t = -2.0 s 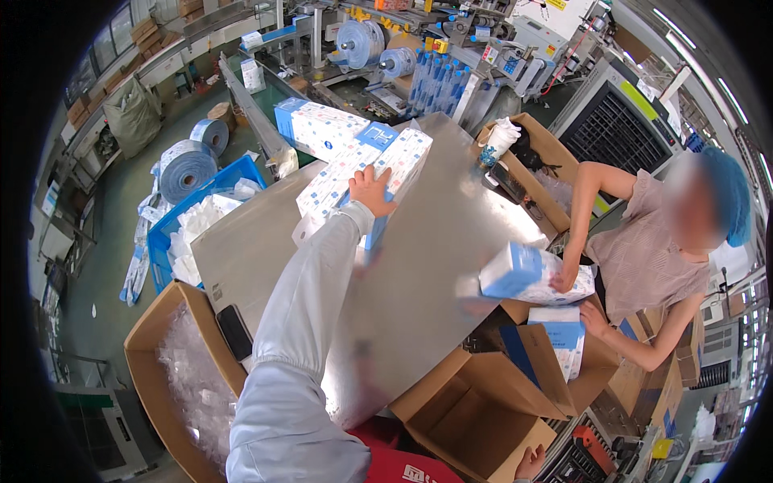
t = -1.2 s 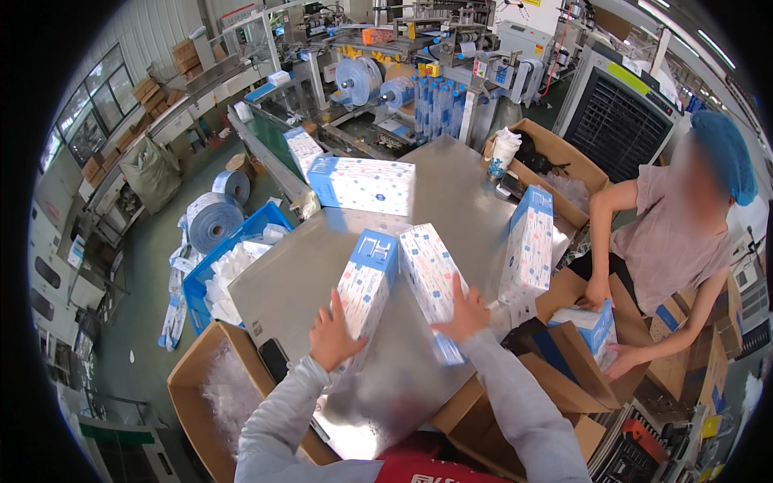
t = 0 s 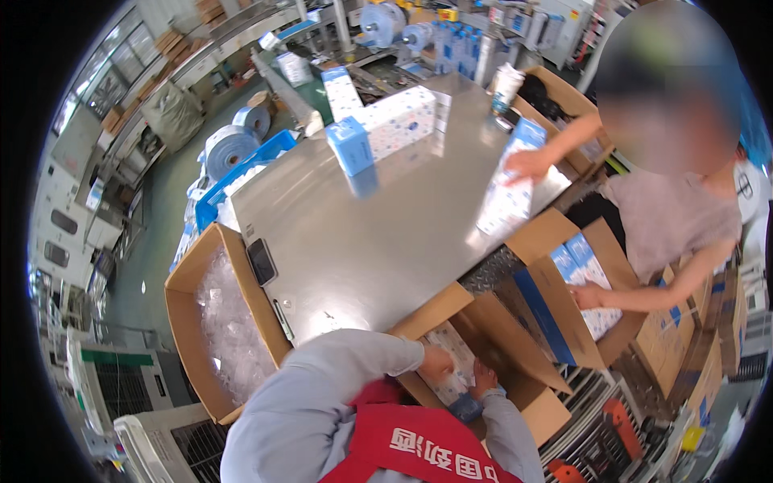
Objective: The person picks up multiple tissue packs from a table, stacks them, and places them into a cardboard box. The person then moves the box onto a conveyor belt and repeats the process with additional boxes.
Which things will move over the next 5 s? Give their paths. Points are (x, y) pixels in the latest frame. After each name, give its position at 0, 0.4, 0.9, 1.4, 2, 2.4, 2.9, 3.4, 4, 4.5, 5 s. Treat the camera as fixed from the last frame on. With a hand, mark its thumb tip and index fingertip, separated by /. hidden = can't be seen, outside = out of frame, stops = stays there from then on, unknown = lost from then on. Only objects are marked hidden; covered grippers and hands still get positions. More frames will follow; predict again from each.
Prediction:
blue and white tissue pack: (457, 355) (475, 358) hidden hidden hidden hidden hidden hidden hidden hidden hidden
blue and white tissue pack: (440, 378) (428, 362) (428, 362) (428, 362) hidden hidden hidden hidden hidden hidden hidden
blue and white tissue pack: (384, 127) (404, 127) (405, 245) (497, 265) (468, 353) (474, 359) stops
blue and white tissue pack: (342, 94) (342, 94) (342, 94) (342, 94) (342, 94) (342, 94) (342, 94) (387, 141) (412, 156) (319, 237) (319, 237)
blue and white tissue pack: (294, 68) (294, 68) (294, 68) (294, 68) (294, 68) (294, 68) (358, 96) (351, 112) (307, 225) (284, 242) (297, 248)
blue and white tissue pack: hidden hidden hidden hidden hidden hidden (321, 82) (321, 82) (321, 82) (345, 128) (398, 216)
left hand: (452, 355)/(466, 331) (384, 153)/(361, 122) (271, 315)/(268, 309) (279, 361)/(277, 361) (234, 305)/(228, 291) (457, 370)/(463, 353) (362, 126)/(347, 99) (378, 150)/(371, 117) (277, 225)/(300, 193) (287, 258)/(283, 223) (331, 258)/(294, 226)
right hand: (473, 384)/(478, 358) (475, 378)/(484, 366) (383, 260)/(395, 200) (511, 328)/(524, 294) (489, 338)/(487, 318) (492, 386)/(506, 370) (488, 363)/(488, 355) (385, 151)/(405, 132) (412, 179)/(441, 138) (332, 169)/(340, 137) (392, 248)/(388, 237)

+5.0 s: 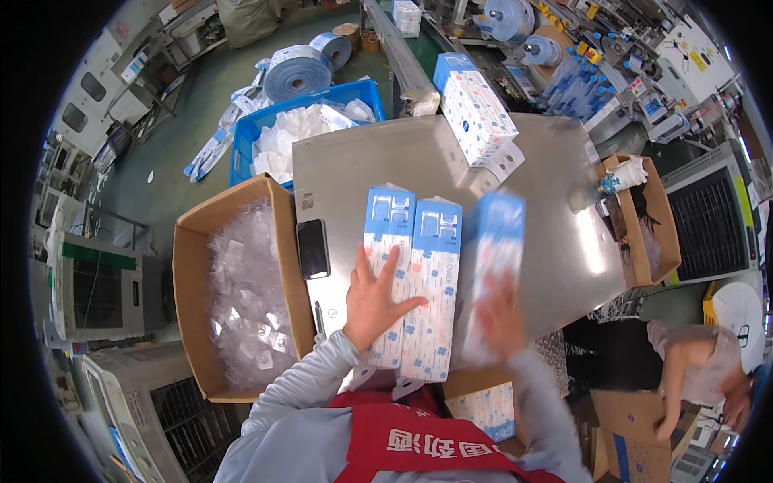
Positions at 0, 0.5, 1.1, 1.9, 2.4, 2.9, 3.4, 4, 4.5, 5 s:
blue and white tissue pack: (431, 290) (443, 306) (576, 401) (522, 442) (481, 406) (473, 401) (473, 401) (515, 446) (520, 482) outside
blue and white tissue pack: (386, 274) (392, 295) (500, 303) (483, 431) (445, 408) (454, 424) (454, 424) (485, 449) (483, 478) hidden
blue and white tissue pack: (495, 275) (483, 320) (588, 438) (513, 400) (513, 400) (513, 400) (513, 400) (544, 448) (546, 478) outside
brown cardboard box: (486, 408) (486, 408) (486, 408) (486, 408) (486, 408) (482, 419) (511, 440) (522, 458) outside (517, 480)
left hand: (421, 303)/(394, 248) (395, 276)/(397, 277) (434, 411)/(475, 361) (480, 437)/(522, 427) (459, 419)/(499, 405) (458, 425)/(491, 412) (476, 365)/(480, 346) (504, 431)/(506, 423) outside/(515, 476) (514, 472)/(534, 444)
right hand: (479, 311)/(481, 300) (494, 301)/(487, 307) (518, 433)/(525, 416) outside (478, 431)/(501, 422) outside (517, 482)/outside outside outside outside

